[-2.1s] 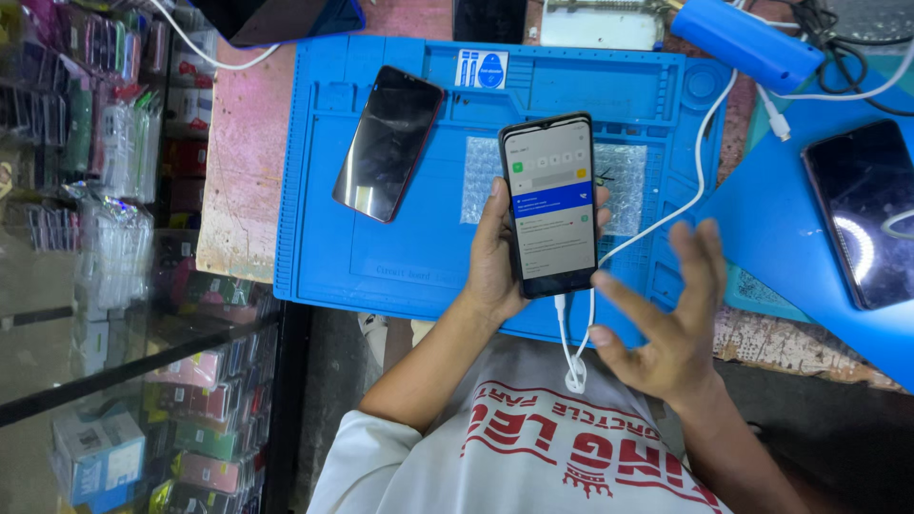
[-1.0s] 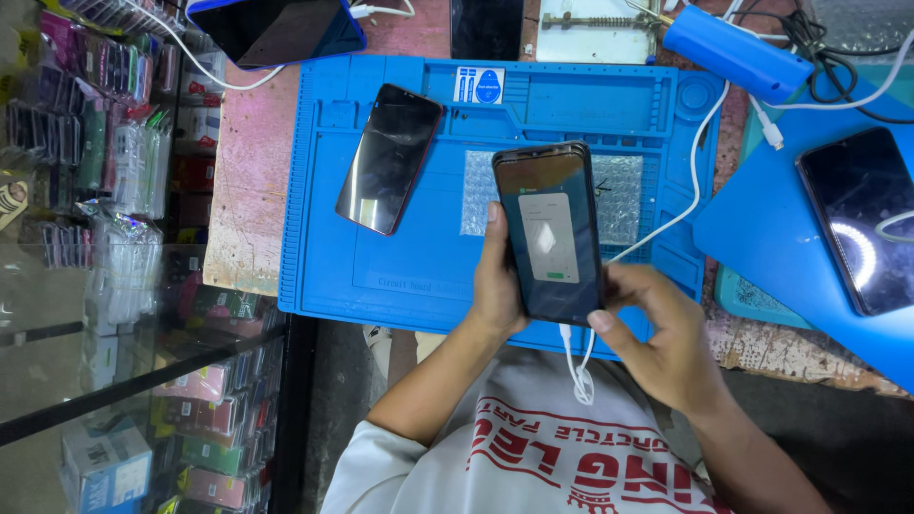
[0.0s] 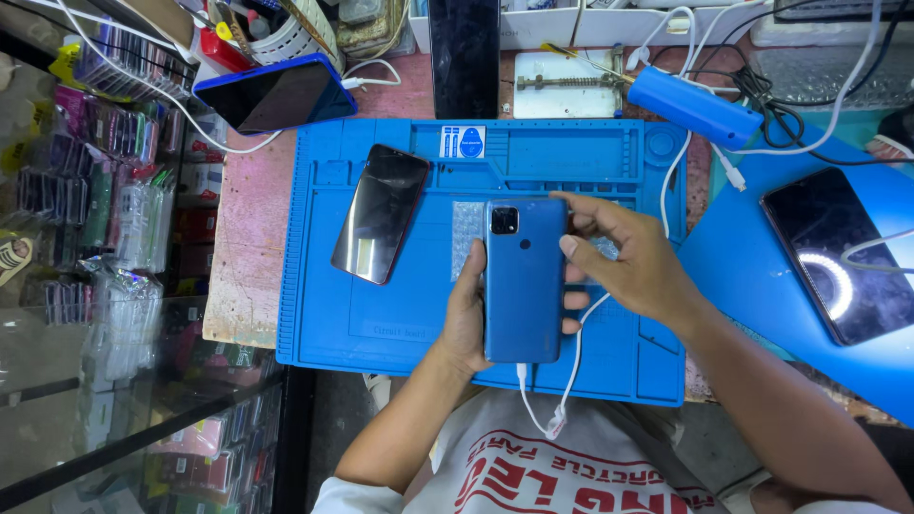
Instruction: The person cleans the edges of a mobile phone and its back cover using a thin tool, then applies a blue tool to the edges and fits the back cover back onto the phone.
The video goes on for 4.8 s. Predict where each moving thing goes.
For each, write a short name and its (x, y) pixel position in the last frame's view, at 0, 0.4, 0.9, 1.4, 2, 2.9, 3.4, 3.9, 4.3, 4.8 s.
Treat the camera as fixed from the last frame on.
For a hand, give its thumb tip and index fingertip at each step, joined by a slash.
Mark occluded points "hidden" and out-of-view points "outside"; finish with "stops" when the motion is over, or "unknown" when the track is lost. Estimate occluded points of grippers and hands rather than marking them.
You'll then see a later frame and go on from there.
blue smartphone: (524, 280) (533, 293) (518, 299) (513, 304) (480, 292) (448, 270) (460, 264) (479, 271) stops
blue rotary tool with thin metal rod: (694, 107) (694, 107) (694, 107) (685, 96) (693, 173) (610, 288) (613, 168) (622, 173) stops
knotted white charging cable: (557, 420) (562, 419) (542, 433) (534, 413) (491, 425) (456, 400) (480, 401) (500, 403) stops
left hand: (468, 242)/(565, 251) (485, 260)/(567, 261) (481, 247)/(559, 262) (476, 254)/(549, 274) (451, 247)/(508, 260) (423, 232)/(470, 242) (405, 235)/(484, 237) (431, 245)/(506, 246) stops
right hand: (567, 246)/(557, 200) (579, 247)/(574, 209) (565, 269)/(558, 207) (632, 107)/(642, 89) (703, 123)/(665, 131) (577, 309)/(583, 242) (574, 187)/(579, 131) (519, 208)/(510, 209) (525, 214)/(510, 215) (530, 215)/(517, 217)

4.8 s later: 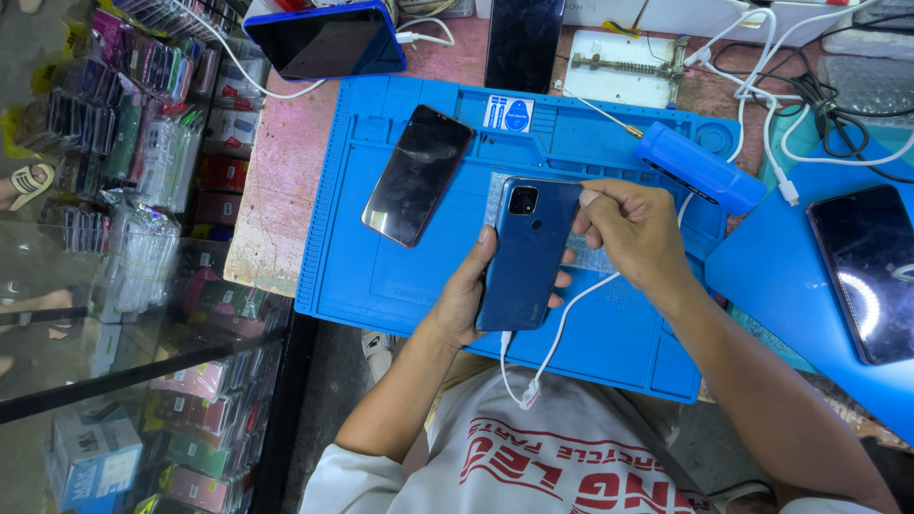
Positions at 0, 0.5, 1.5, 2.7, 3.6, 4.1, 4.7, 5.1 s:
blue smartphone: (528, 254) (517, 258) (520, 255) (501, 235) (528, 262) (556, 289) (729, 246) (533, 248)
knotted white charging cable: (531, 391) (519, 398) (511, 389) (532, 396) (539, 403) (520, 396) (471, 235) (446, 109)
left hand: (482, 225)/(556, 231) (476, 213)/(554, 226) (475, 212)/(553, 226) (448, 211)/(525, 202) (478, 232)/(555, 230) (520, 247)/(587, 271) (369, 286)/(408, 257) (522, 241)/(529, 204)
right hand: (587, 199)/(570, 200) (588, 203)/(582, 181) (595, 225)/(596, 224) (584, 403)/(588, 402) (742, 379)/(766, 395) (624, 239)/(623, 198) (821, 263)/(790, 253) (605, 337)/(594, 299)

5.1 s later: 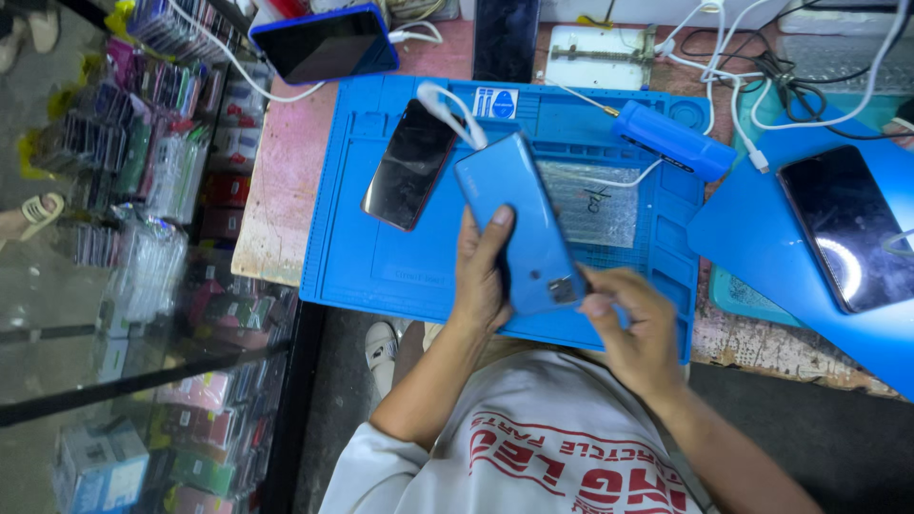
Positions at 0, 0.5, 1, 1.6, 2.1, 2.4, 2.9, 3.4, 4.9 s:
blue smartphone: (518, 224) (536, 255) (531, 263) (529, 264) (498, 227) (472, 210) (476, 217) (471, 216) (478, 225)
knotted white charging cable: (433, 99) (489, 67) (484, 76) (524, 74) (458, 65) (427, 74) (436, 80) (424, 87) (475, 61)
left hand: (507, 215)/(513, 186) (535, 250)/(526, 217) (532, 254)/(527, 223) (534, 248)/(533, 220) (492, 206)/(495, 192) (458, 190)/(461, 175) (463, 194)/(476, 176) (454, 194)/(461, 173) (437, 192)/(503, 181)
right hand: (590, 304)/(579, 271) (580, 196)/(577, 185) (585, 205)/(568, 185) (595, 219)/(595, 200) (590, 290)/(599, 289) (654, 405)/(667, 397) (741, 417)/(751, 421) (636, 389)/(626, 381) (638, 159)/(672, 97)

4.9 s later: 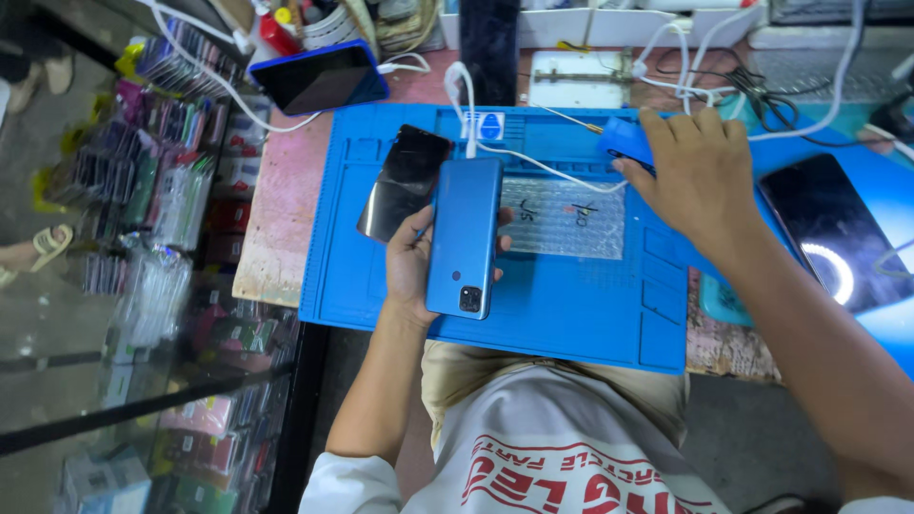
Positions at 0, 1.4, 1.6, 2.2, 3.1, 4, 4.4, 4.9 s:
blue smartphone: (464, 237) (441, 247) stops
blue rotary tool with thin metal rod: (650, 148) (591, 223) (594, 226) (596, 231) (596, 232) (596, 237) stops
knotted white charging cable: (456, 80) (432, 90) (432, 91) stops
left hand: (423, 205)/(487, 193) (411, 216)/(465, 206) stops
right hand: (618, 169)/(646, 109) (565, 234)/(571, 183) (566, 237)/(570, 187) (569, 243)/(573, 193) (571, 245)/(573, 195) (573, 251)/(573, 203) stops

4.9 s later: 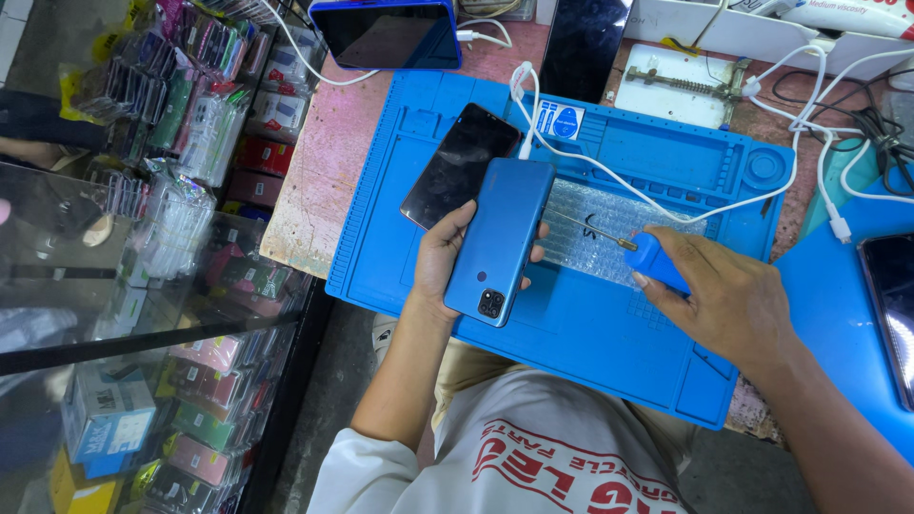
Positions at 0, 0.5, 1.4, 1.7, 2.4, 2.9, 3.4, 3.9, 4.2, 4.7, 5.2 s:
blue rotary tool with thin metal rod: (664, 266) (663, 267) (658, 271) (657, 273) (654, 272) (651, 274) stops
right hand: (643, 281)/(655, 230) (639, 282)/(651, 232) (634, 286)/(641, 237) (630, 286)/(638, 239) (630, 288)/(637, 239) (629, 287)/(634, 240) (628, 293)/(630, 238) (622, 297)/(630, 249) (622, 299)/(629, 251) (626, 288)/(630, 237) (624, 288)/(627, 240)

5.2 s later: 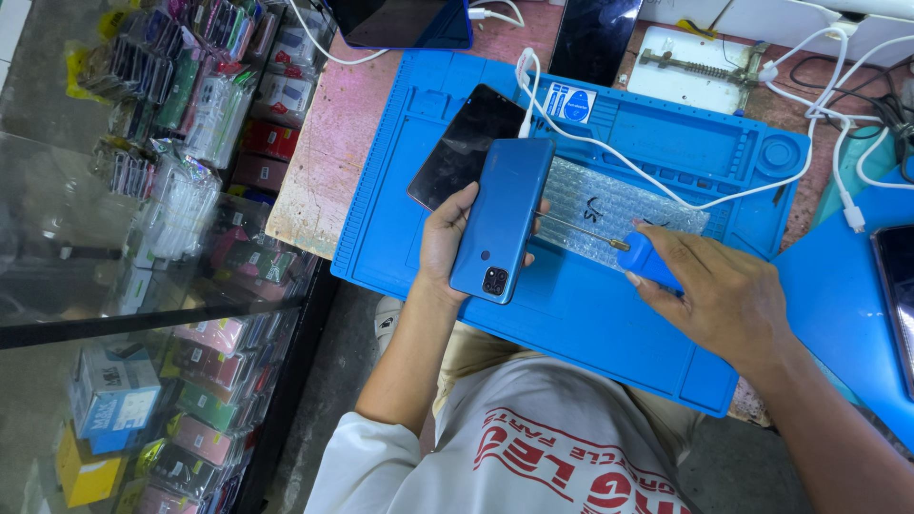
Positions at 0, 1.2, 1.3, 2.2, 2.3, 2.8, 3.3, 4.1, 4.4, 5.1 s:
blue smartphone: (503, 220) (641, 225) (675, 241) (681, 154) (670, 137) (664, 190) (657, 198) (650, 213) (652, 214) (657, 207)
blue rotary tool with thin metal rod: (657, 264) (741, 310) (792, 318) (911, 121) (854, 162) (773, 273) (774, 293) (756, 300) (758, 299) (743, 297)
knotted white charging cable: (526, 63) (531, 58) (514, 99) (501, 283) (503, 271) (512, 274) (502, 271) (497, 287) (500, 291) (506, 290)
left hand: (472, 185)/(531, 182) (609, 215)/(620, 190) (633, 230)/(646, 206) (648, 135)/(712, 163) (639, 118)/(693, 138) (646, 161)/(694, 169) (645, 163)/(687, 197) (644, 178)/(672, 212) (648, 181)/(672, 199) (648, 174)/(677, 211)
right hand: (635, 276)/(640, 226) (695, 296)/(735, 257) (753, 302)/(797, 267) (838, 140)/(911, 92) (813, 169)/(887, 120) (745, 270)/(782, 228) (753, 291)/(788, 253) (732, 295)/(763, 268) (731, 294)/(764, 266) (717, 299)/(747, 263)

